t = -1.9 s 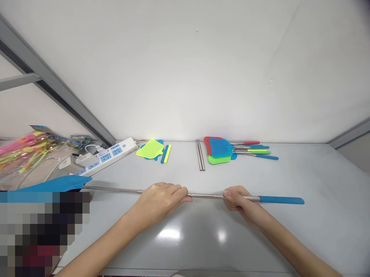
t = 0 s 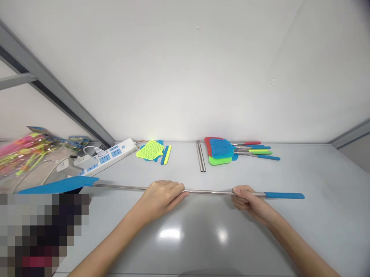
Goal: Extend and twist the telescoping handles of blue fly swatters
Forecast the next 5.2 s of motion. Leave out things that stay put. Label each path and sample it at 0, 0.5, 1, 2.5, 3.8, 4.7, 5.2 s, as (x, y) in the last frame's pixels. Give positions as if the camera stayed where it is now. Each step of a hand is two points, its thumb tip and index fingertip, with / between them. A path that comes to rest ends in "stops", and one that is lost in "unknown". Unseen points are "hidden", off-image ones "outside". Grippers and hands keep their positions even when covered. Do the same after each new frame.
blue telescoping fly swatter: (166, 190) (150, 189) (168, 190) (170, 191) (172, 192) (170, 191) (172, 187)
left hand: (185, 195)/(177, 197) (204, 194)/(190, 196) (212, 194)/(200, 197) (199, 196)/(187, 200) (195, 195)/(183, 199) (199, 195)/(187, 198) (206, 192)/(192, 195)
right hand: (235, 189)/(249, 200) (222, 185)/(232, 200) (230, 185)/(244, 199) (240, 189)/(254, 202) (248, 188)/(262, 202) (249, 187)/(264, 201) (253, 184)/(260, 203)

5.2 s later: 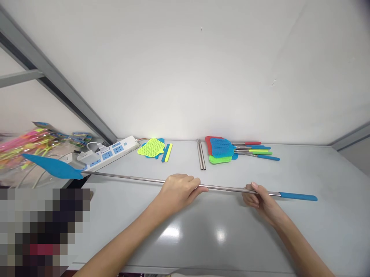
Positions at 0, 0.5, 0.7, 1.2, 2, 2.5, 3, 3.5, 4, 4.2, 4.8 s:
blue telescoping fly swatter: (172, 183) (186, 183) (193, 184) (227, 180) (246, 194) (245, 194) (251, 182) (249, 186) (252, 186) (250, 187) (249, 188)
left hand: (205, 189)/(192, 192) (229, 195)/(215, 195) (225, 192)/(214, 193) (193, 185)/(188, 186) (208, 192)/(207, 192) (187, 179)/(187, 179) (185, 182)/(185, 181) (188, 185)/(187, 185) (193, 190)/(190, 194) (195, 190)/(191, 195) (197, 191)/(192, 196)
right hand: (251, 183)/(258, 201) (234, 190)/(232, 192) (231, 188)/(225, 187) (254, 178)/(247, 177) (221, 185)/(214, 191) (221, 183)/(213, 183) (219, 174)/(209, 179) (213, 178)/(215, 194) (214, 182)/(221, 196) (214, 182)/(221, 196) (213, 183)/(218, 199)

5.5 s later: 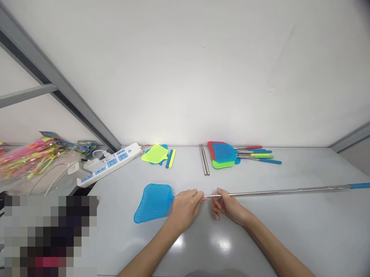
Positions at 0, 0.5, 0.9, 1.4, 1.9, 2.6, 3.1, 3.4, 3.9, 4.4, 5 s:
blue telescoping fly swatter: (257, 193) (258, 194) (258, 194) (257, 194) (262, 194) (256, 185) (250, 183) (255, 184) (255, 186) (250, 188) (249, 189)
left hand: (204, 198)/(199, 203) (206, 199)/(201, 204) (207, 199)/(203, 204) (209, 199)/(206, 204) (207, 198)/(203, 202) (197, 189)/(192, 195) (203, 197)/(198, 205) (205, 198)/(199, 205) (205, 201)/(200, 208) (206, 202)/(202, 209) (208, 204)/(204, 208)
right hand: (217, 188)/(220, 206) (215, 190)/(219, 206) (214, 190)/(219, 207) (214, 190)/(219, 208) (216, 187)/(220, 201) (228, 177)/(230, 188) (252, 173)/(252, 179) (259, 172)/(263, 184) (255, 175)/(258, 188) (250, 178)/(253, 190) (245, 179)/(248, 192)

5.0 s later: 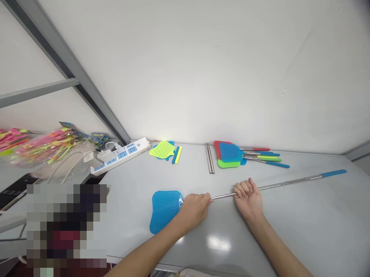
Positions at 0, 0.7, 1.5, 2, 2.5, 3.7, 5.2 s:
blue telescoping fly swatter: (253, 190) (251, 190) (263, 187) (266, 187) (269, 186) (274, 186) (273, 189)
left hand: (211, 200)/(207, 205) (214, 199)/(211, 203) (207, 190)/(206, 187) (202, 188)/(202, 181) (200, 183)/(190, 164) (190, 175)/(194, 174) (194, 181)/(202, 180)
right hand: (250, 179)/(252, 193) (245, 179)/(249, 192) (253, 175)/(256, 185) (254, 174)/(257, 183) (259, 173)/(262, 181) (266, 175)/(271, 183) (270, 178)/(275, 189)

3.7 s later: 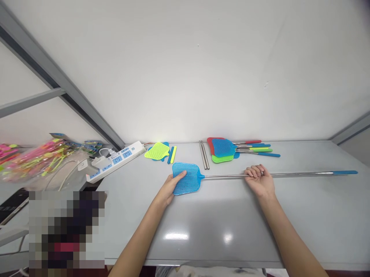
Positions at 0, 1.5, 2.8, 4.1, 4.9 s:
left hand: (186, 173)/(190, 172) (190, 178)/(198, 177) (191, 179)/(199, 178) (190, 178)/(198, 177) (189, 178)/(198, 176)

